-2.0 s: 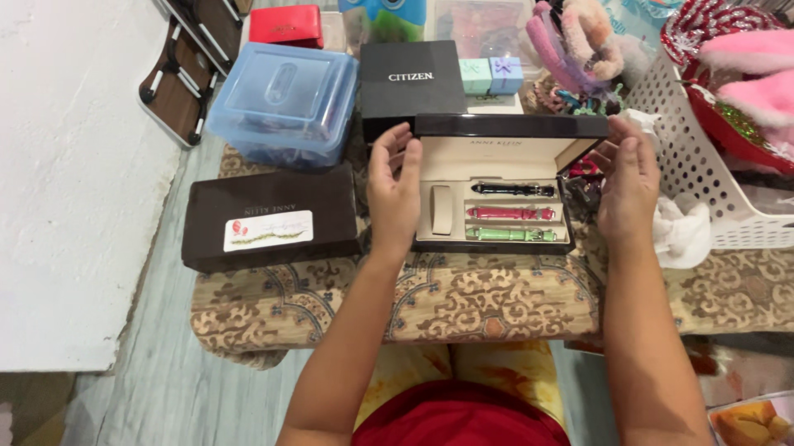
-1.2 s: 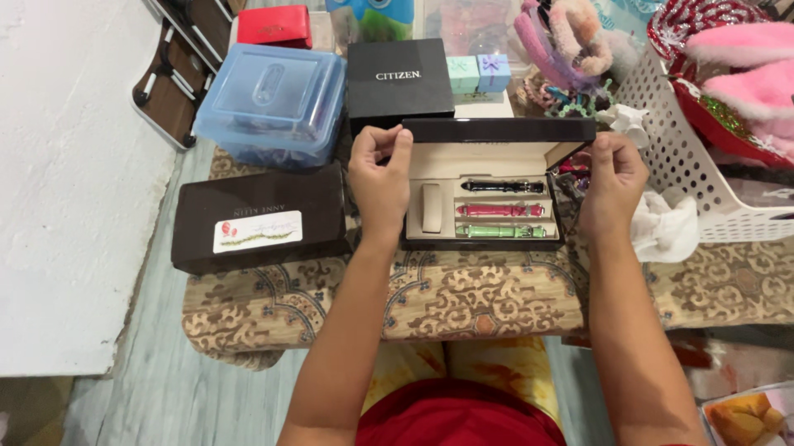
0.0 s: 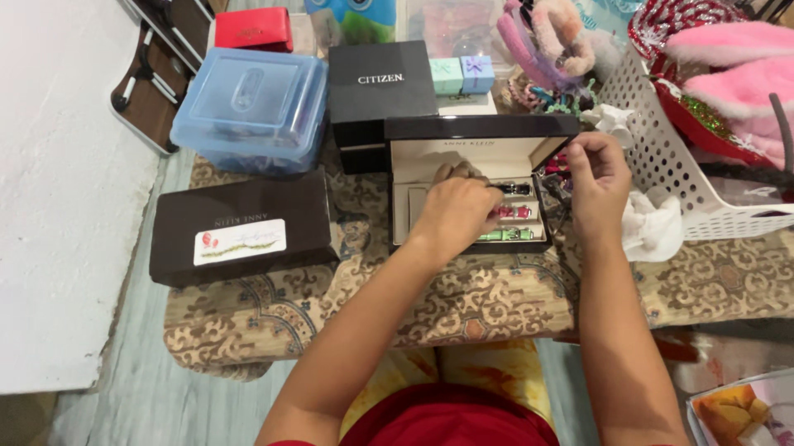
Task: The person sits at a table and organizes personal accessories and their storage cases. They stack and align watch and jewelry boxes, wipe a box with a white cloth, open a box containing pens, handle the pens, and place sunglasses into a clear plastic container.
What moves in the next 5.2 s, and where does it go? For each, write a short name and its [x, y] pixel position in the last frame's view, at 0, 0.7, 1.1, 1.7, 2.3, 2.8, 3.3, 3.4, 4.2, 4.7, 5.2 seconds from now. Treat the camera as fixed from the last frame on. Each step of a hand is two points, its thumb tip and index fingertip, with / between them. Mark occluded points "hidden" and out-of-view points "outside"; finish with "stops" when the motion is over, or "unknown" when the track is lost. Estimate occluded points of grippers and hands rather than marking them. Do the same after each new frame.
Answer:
glossy black Anne Klein hinged case: [474, 186] [468, 188] [475, 189] [471, 184] [465, 196] [473, 205] [471, 192] [468, 189] [473, 176] stops
black watch strap: [511, 190] [511, 190] [511, 190] [511, 190] [511, 190] [511, 190] [511, 190] [511, 190] [511, 190] [511, 190] [495, 180]
left hand: [494, 219]/[491, 213] [386, 163]/[374, 139] [415, 163]/[401, 143] [466, 189]/[467, 184] [386, 156]/[373, 140] [392, 180]/[379, 160] [416, 195]/[369, 149] [426, 223]/[374, 163] [444, 189]/[448, 183] [447, 180]/[447, 159] [457, 169]/[453, 158]
right hand: [575, 146]/[578, 144] [576, 143]/[574, 117] [585, 142]/[575, 124] [621, 135]/[616, 124] [569, 140]/[560, 147] [576, 166]/[567, 165] [575, 139]/[559, 133] [573, 128]/[556, 126] [575, 137]/[562, 155] [532, 179]/[534, 169] [533, 191]/[535, 169]

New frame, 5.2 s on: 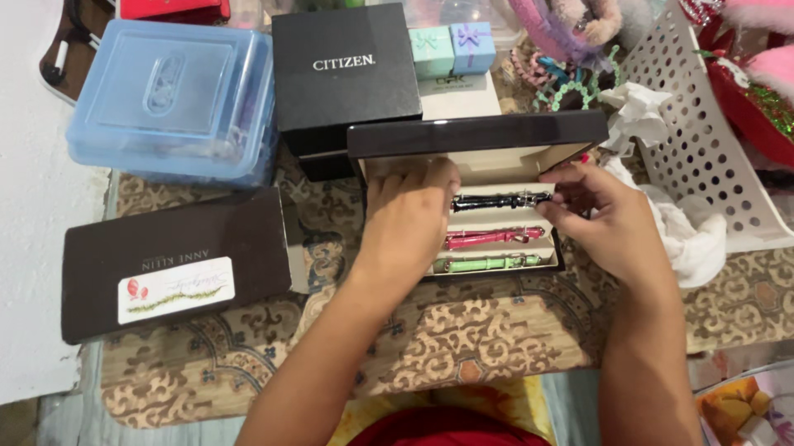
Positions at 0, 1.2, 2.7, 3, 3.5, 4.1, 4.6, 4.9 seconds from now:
left hand: [452, 192]/[447, 178] [451, 231]/[456, 197] [452, 243]/[455, 185] [455, 230]/[455, 184] [446, 242]/[453, 216] [444, 243]/[444, 235] [443, 243]/[450, 234] [439, 239]/[457, 202]
right hand: [545, 212]/[548, 184] [557, 217]/[559, 191] [542, 241]/[550, 218] [528, 253]/[539, 222] [529, 235]/[523, 215] [540, 241]/[533, 227] [543, 239]/[537, 225] [549, 223]/[544, 205]

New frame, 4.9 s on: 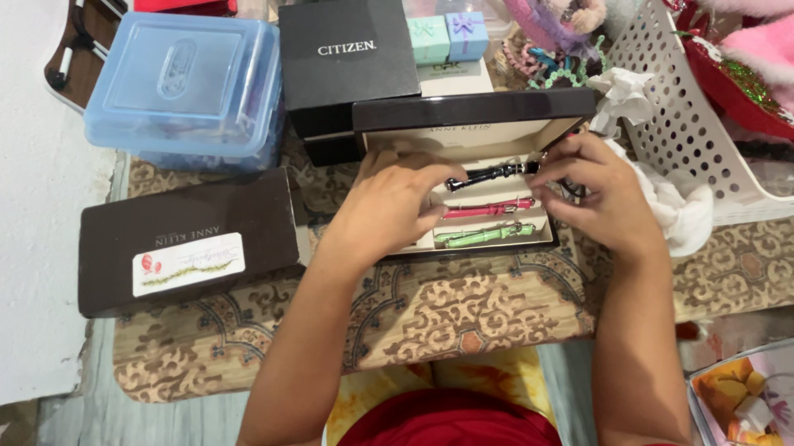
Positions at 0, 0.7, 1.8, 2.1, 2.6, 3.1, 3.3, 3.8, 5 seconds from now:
glossy black Anne Klein hinged case: [468, 173] [470, 178] [474, 183] [466, 189] [468, 210] [461, 223] [464, 225] [425, 220] [425, 220]
left hand: [440, 214]/[456, 179] [416, 184]/[419, 180] [401, 182]/[375, 168] [383, 133]/[352, 115] [381, 186]/[361, 153] [382, 269]/[374, 249] [388, 276]/[375, 250] [374, 267]/[359, 230] [308, 242]/[311, 199]
right hand: [543, 199]/[538, 180] [551, 173]/[552, 154] [596, 141]/[605, 101] [606, 118]/[595, 97] [595, 149]/[603, 147] [559, 242]/[572, 234] [555, 251]/[562, 211] [524, 230]/[535, 184] [419, 165]/[414, 138]

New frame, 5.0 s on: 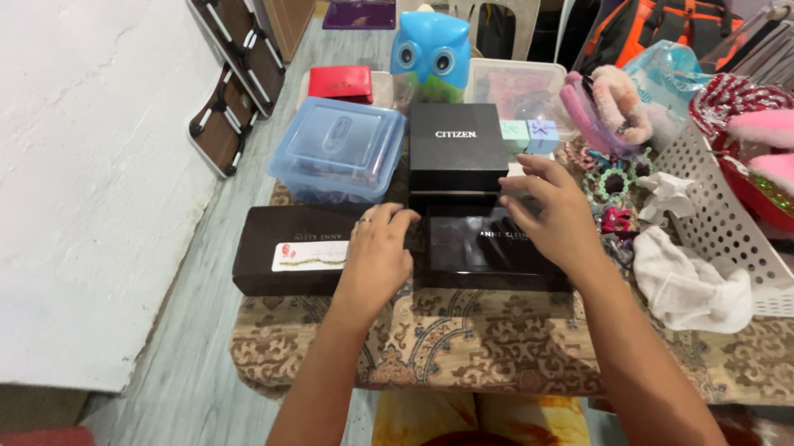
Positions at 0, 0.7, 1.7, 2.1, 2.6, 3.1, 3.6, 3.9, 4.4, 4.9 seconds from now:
glossy black Anne Klein hinged case: [499, 245] [501, 241] [582, 227] [585, 226] [592, 219] [593, 245] [606, 243] [589, 255] [581, 247] [564, 249]
dark brown box sleeve with white sticker: [318, 249] [340, 249] [423, 273] [439, 280] [389, 270] [417, 248] [418, 239] [411, 235] [431, 247] [447, 248]
left hand: [404, 250]/[414, 216] [298, 255]/[271, 239] [394, 222]/[411, 173] [502, 296]/[421, 228] [425, 316]/[416, 203] [421, 308]/[467, 206] [420, 286]/[477, 207] [408, 285]/[469, 205] [431, 308]/[493, 218] [414, 231]/[365, 172]
right hand: [503, 200]/[503, 179] [551, 227]/[574, 245] [664, 229]/[654, 226] [668, 230]/[669, 225] [680, 231]/[678, 225] [678, 245]/[686, 236] [689, 260]/[700, 248] [677, 250]/[680, 240] [658, 240]/[658, 231] [608, 242]/[608, 237]

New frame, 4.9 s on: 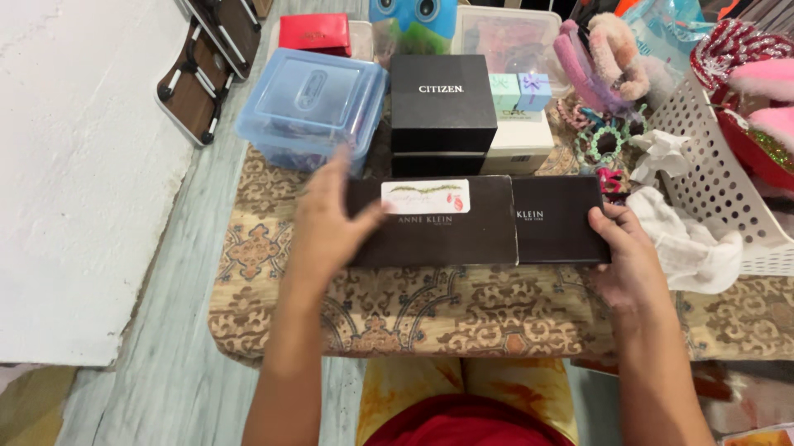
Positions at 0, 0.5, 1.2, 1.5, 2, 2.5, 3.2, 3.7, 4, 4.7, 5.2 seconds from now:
dark brown box sleeve with white sticker: [429, 221] [451, 222] [345, 212] [332, 208] stops
clear lidded container of sunglasses: [507, 43] [507, 43] [507, 43] [507, 43] [507, 43] [507, 43] [513, 29] [559, 1] [603, 25] [565, 235] [522, 226]
fuzzy peach headband: [618, 56] [618, 56] [618, 56] [618, 56] [624, 32] [642, 35] [642, 47] stops
pink and purple fuzzy headband: [583, 68] [583, 68] [583, 68] [583, 68] [572, 45] [589, 34] [585, 77] stops
left hand: [394, 203]/[340, 140] [385, 201]/[359, 186] [280, 195]/[282, 167] [289, 185]/[245, 150] [550, 152]/[549, 109] [563, 148]/[564, 120] [540, 187]/[528, 138] [497, 158]/[469, 114] [449, 135]/[401, 69] [433, 148]/[418, 85] [430, 146]/[409, 86]
right hand: [598, 211]/[598, 206] [567, 204]/[531, 208] [415, 204]/[418, 203] [471, 198]/[463, 193] [569, 89]/[573, 50] [583, 56]/[581, 52] [562, 48]/[566, 72] [623, 15]/[603, 28] [694, 44]/[664, 66] [660, 246]/[651, 245] [594, 224]/[607, 235]

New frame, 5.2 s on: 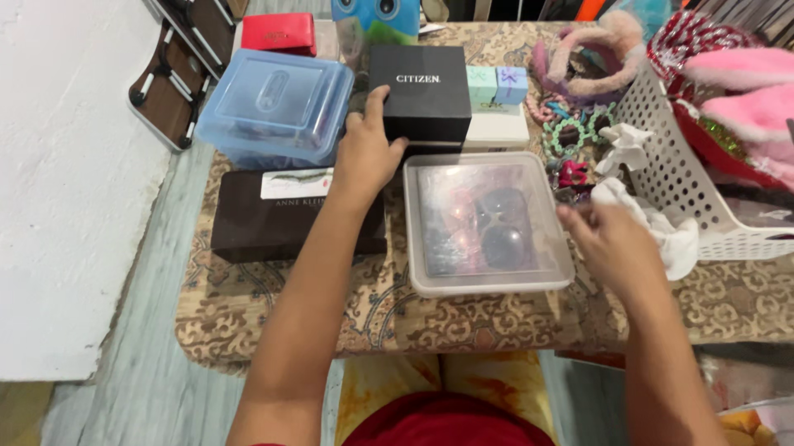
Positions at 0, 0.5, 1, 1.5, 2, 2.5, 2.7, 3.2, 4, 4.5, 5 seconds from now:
dark brown box sleeve with white sticker: [295, 214] [295, 214] [295, 214] [295, 214] [295, 214] [295, 214] [318, 205] [338, 96] [496, 97] stops
clear lidded container of sunglasses: [485, 223] [485, 223] [485, 223] [485, 223] [485, 223] [485, 223] [485, 223] [485, 223] [485, 223] [496, 211] [484, 207]
black Citizen box: [419, 99] [441, 95] [474, 64] [475, 51] [470, 50] [470, 50] [470, 50] [470, 50] [470, 50] [470, 50] hidden
white cardboard box: [496, 128] [515, 123] [535, 94] [532, 73] [530, 54] [530, 54] [530, 54] [530, 54] [530, 54] [530, 54] hidden
small mint green gift box: [481, 84] [503, 81] [533, 49] [529, 31] [526, 23] [526, 23] [526, 23] [526, 23] [526, 23] hidden hidden
small blue gift box with purple bow: [510, 84] [532, 80] [557, 47] [552, 28] [550, 24] [550, 24] [550, 24] [550, 24] [550, 24] hidden hidden
blue plastic lidded container: [275, 108] [275, 108] [275, 108] [275, 108] [292, 103] [279, 97] stops
left hand: [404, 143]/[380, 84] [422, 135]/[414, 78] [448, 94]/[447, 41] [453, 78]/[448, 24] [357, 125]/[345, 63] [279, 113]/[236, 96] [254, 183]/[228, 200] [263, 153]/[230, 130] [429, 120]/[417, 93] [428, 156]/[422, 153] [414, 142]/[413, 143]
right hand: [565, 216]/[580, 226] [514, 141]/[530, 76] [536, 107]/[554, 42] [542, 94]/[553, 30] [527, 85]/[548, 4] [400, 174]/[404, 151] [380, 182]/[420, 188] [453, 89]/[448, 54] [546, 121]/[567, 98] [531, 128]/[549, 144] [534, 111]/[543, 135]

